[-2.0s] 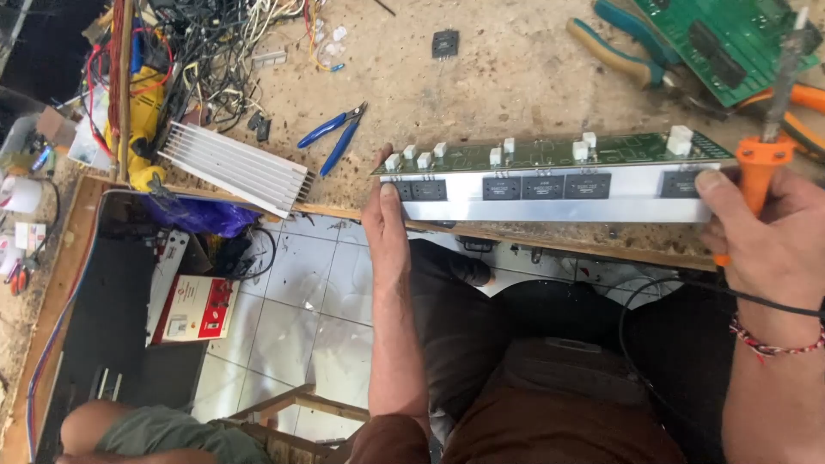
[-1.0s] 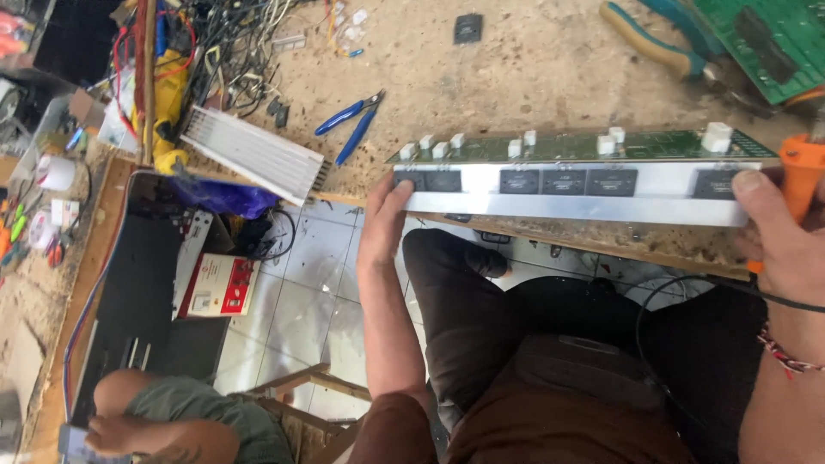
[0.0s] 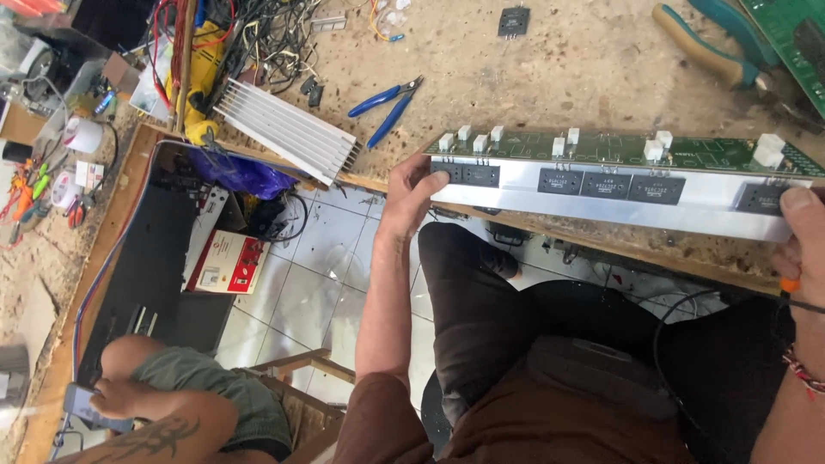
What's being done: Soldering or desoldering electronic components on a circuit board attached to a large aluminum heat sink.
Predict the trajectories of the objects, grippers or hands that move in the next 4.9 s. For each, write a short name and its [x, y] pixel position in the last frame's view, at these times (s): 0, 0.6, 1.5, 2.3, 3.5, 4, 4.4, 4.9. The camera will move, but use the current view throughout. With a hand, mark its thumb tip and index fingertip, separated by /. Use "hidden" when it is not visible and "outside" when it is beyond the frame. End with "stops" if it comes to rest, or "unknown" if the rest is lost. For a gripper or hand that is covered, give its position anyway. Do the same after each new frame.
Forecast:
orange-handled soldering iron: [789, 282] [797, 287] outside outside outside outside outside outside
left hand: [446, 175]/[451, 162] [445, 184]/[447, 136] [573, 202]/[544, 125] [556, 195]/[567, 125] [593, 195]/[616, 124] [661, 208]/[648, 151] [655, 213]/[644, 165] [636, 184]/[666, 142]
right hand: [786, 198]/[790, 202] [786, 213]/[800, 225] [793, 190]/[792, 210] [790, 193]/[790, 202] [791, 190]/[791, 204] [791, 191]/[790, 200] [786, 191]/[788, 200] [781, 193]/[782, 216]

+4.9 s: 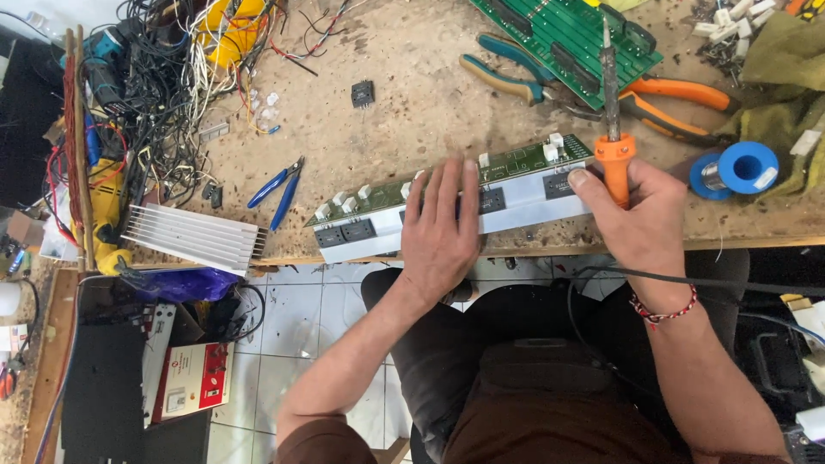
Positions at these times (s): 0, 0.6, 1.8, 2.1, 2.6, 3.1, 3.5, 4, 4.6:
green circuit board on long aluminum heat sink: [451, 206] [451, 211] [400, 241] [392, 246] [388, 232] [397, 228] [426, 189] [427, 188] [418, 186]
orange-handled soldering iron: [615, 148] [629, 152] [599, 184] [554, 176] [560, 186] [585, 173] [608, 139] [598, 136] [593, 138]
left hand: [464, 202]/[470, 164] [453, 212]/[468, 182] [351, 224]/[340, 191] [330, 251]/[325, 202] [336, 278]/[323, 245] [258, 294]/[278, 233] [311, 235]/[331, 200] [395, 274]/[391, 262] [470, 203]/[456, 154]
right hand: [576, 174]/[586, 191] [609, 167]/[617, 210] [550, 193]/[548, 193] [518, 183]/[542, 219] [511, 200]/[536, 214] [524, 201]/[530, 192] [544, 171]/[547, 160] [541, 168]/[545, 148] [538, 165]/[542, 148]

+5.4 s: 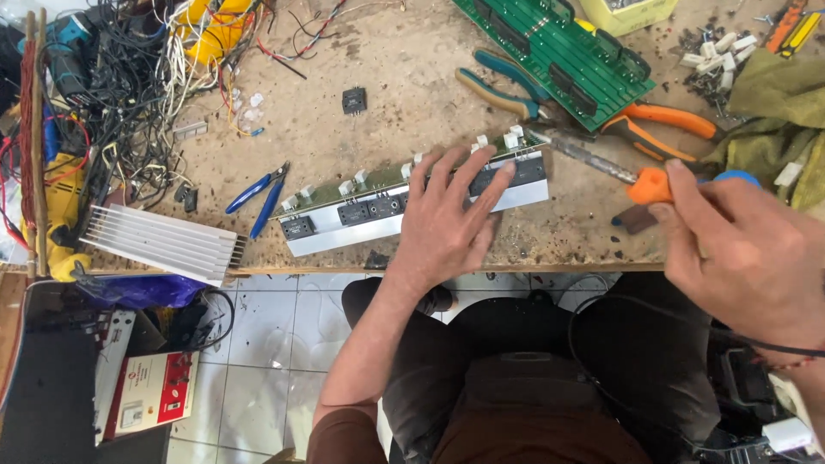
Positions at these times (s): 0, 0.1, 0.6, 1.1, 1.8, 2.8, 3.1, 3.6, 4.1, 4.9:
orange-handled soldering iron: [651, 186] [654, 190] [645, 187] [643, 187] [643, 185] [645, 186] [647, 188] [645, 185] [645, 184] [576, 140]
left hand: [491, 211]/[508, 165] [506, 206]/[512, 168] [487, 203]/[525, 185] [487, 203]/[525, 189] [483, 205]/[525, 187] [485, 204]/[526, 187] [487, 208]/[529, 193] [510, 215]/[526, 192] [483, 201]/[526, 186] [496, 205]/[526, 182]
right hand: [662, 202]/[671, 171] [667, 205]/[673, 176] [685, 198]/[660, 176] [688, 214]/[659, 176] [692, 207]/[662, 175] [701, 205]/[661, 176] [705, 202]/[661, 179] [699, 197]/[656, 173] [695, 201]/[659, 174] [546, 179]/[555, 166]

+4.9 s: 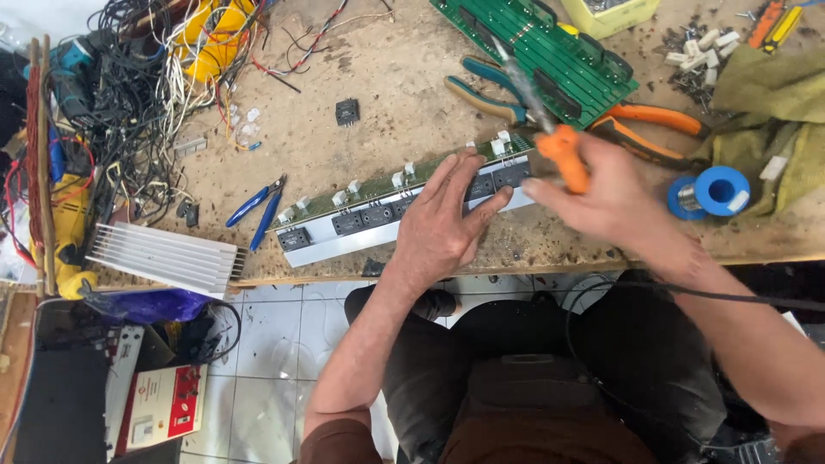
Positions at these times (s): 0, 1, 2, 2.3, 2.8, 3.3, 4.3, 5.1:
orange-handled soldering iron: [558, 143] [551, 155] [552, 164] [551, 162] [561, 156] [555, 153] [626, 192] [617, 187]
left hand: [484, 210]/[512, 186] [493, 214]/[503, 178] [469, 169]/[473, 157] [465, 167]/[473, 156] [469, 169]/[473, 162] [499, 213]/[505, 179] [473, 197]/[504, 177] [483, 199]/[501, 180]
right hand: [531, 183]/[539, 169] [526, 183]/[538, 207] [524, 188]/[529, 205] [521, 186]/[528, 206] [505, 178]/[531, 215] [511, 178]/[533, 215] [681, 205]/[641, 172] [651, 202]/[625, 170]

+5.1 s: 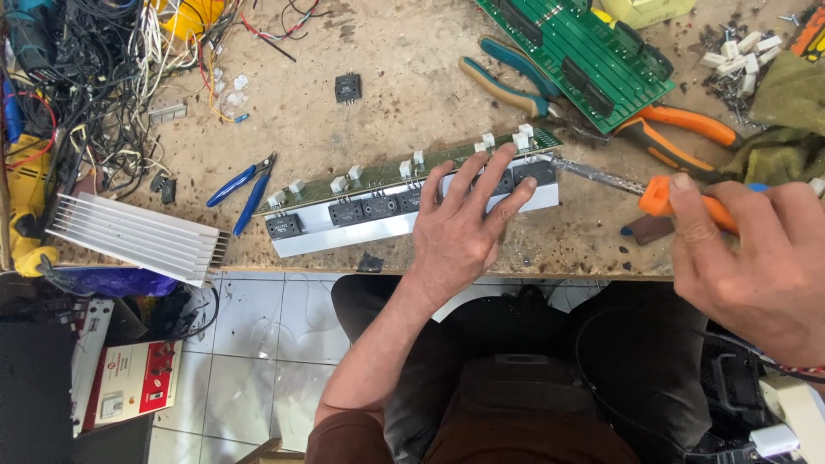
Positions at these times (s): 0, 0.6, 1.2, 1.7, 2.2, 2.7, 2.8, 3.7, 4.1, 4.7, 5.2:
orange-handled soldering iron: [657, 195] [664, 187] [663, 188] [664, 190] [665, 189] [665, 191] [664, 189] [629, 126] [603, 131] [590, 147] [587, 142]
left hand: [503, 196]/[529, 178] [501, 195]/[531, 178] [505, 192]/[532, 178] [500, 193]/[534, 179] [496, 194]/[533, 178] [491, 196]/[534, 177] [494, 196]/[533, 177] [491, 202]/[536, 178] [494, 205]/[539, 180] [491, 215]/[484, 177] [452, 205]/[495, 188]
right hand: [693, 215]/[671, 178] [710, 219]/[679, 180] [712, 216]/[671, 179] [708, 219]/[672, 181] [715, 212]/[669, 177] [709, 212]/[667, 177] [710, 213]/[666, 177] [610, 159]/[640, 184] [556, 170]/[597, 193] [555, 171]/[584, 214] [556, 170]/[589, 215]

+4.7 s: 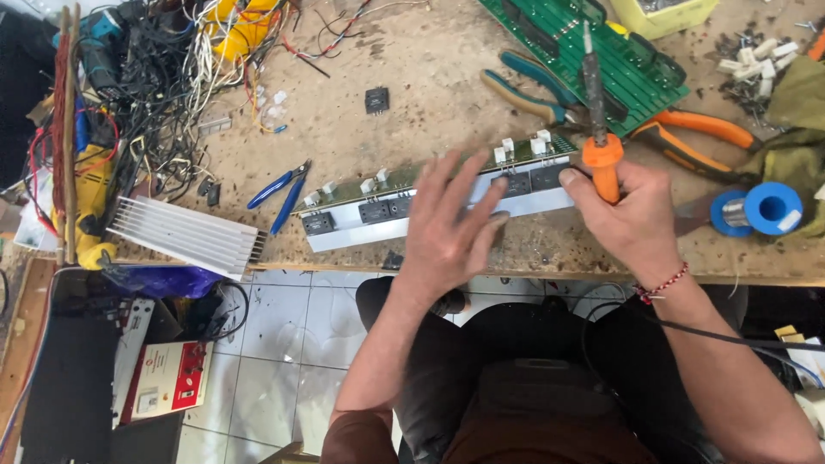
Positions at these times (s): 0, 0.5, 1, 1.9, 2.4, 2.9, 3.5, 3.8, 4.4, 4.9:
orange-handled soldering iron: [602, 151] [600, 147] [635, 183] [630, 181] [629, 180] [626, 178] [628, 180] stops
left hand: [507, 214]/[499, 177] [471, 206]/[510, 188] [476, 199]/[506, 181] [471, 203]/[508, 184] [467, 199]/[508, 187] [466, 201]/[506, 189] [470, 202]/[512, 190] [472, 204]/[512, 192] [473, 204]/[513, 188] [481, 209]/[513, 197]
right hand: [569, 174]/[597, 214] [570, 174]/[602, 216] [663, 191]/[654, 161] [664, 185]/[649, 160] [665, 209]/[649, 166] [674, 207]/[648, 165] [674, 210]/[656, 170] [671, 217]/[657, 174] [672, 214]/[658, 171] [679, 206]/[657, 176]

